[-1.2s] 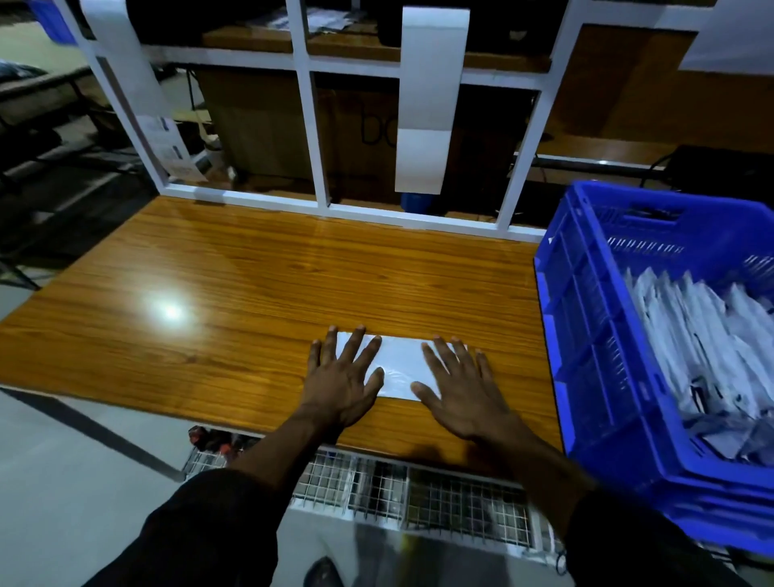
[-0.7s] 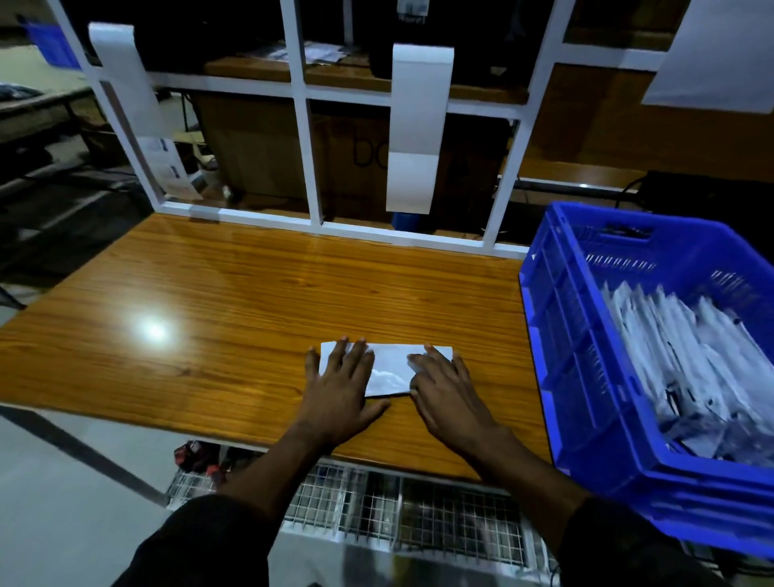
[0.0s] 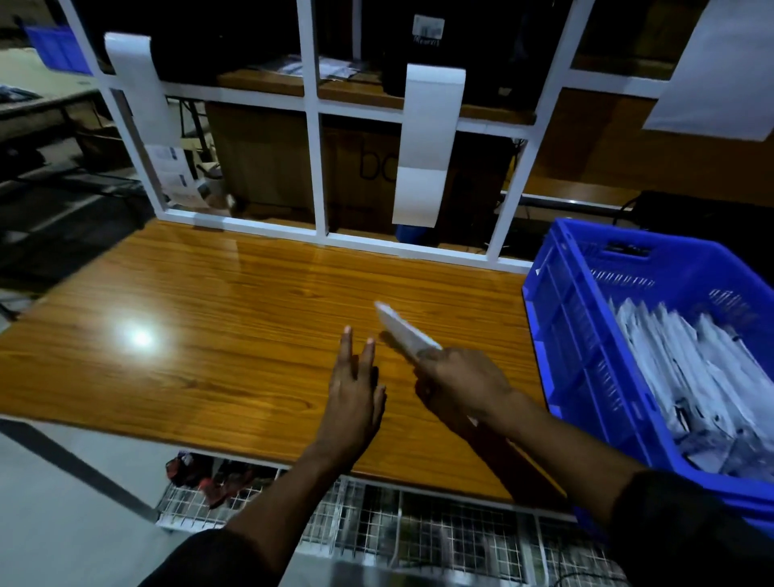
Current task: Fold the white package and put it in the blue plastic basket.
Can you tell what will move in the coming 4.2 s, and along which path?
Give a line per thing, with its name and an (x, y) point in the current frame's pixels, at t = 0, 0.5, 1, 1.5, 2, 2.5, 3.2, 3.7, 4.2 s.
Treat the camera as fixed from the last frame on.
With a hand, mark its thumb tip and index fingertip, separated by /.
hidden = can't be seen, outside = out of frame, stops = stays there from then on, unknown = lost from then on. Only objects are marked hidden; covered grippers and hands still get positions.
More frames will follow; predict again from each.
folded white package: (418, 347) (473, 320) (655, 272) outside outside outside (764, 385) (766, 375) (766, 375)
left hand: (384, 386)/(370, 336) (413, 391)/(399, 363) (609, 300)/(600, 268) (763, 400)/(747, 344) outside (772, 409)/(734, 380) (750, 405)/(709, 348) (715, 393)/(657, 336) (714, 395)/(656, 339)
right hand: (427, 382)/(422, 368) (473, 316)/(464, 288) (661, 267)/(654, 237) outside outside outside (761, 378)/(749, 373) (697, 362)/(718, 342) (692, 353)/(707, 332)

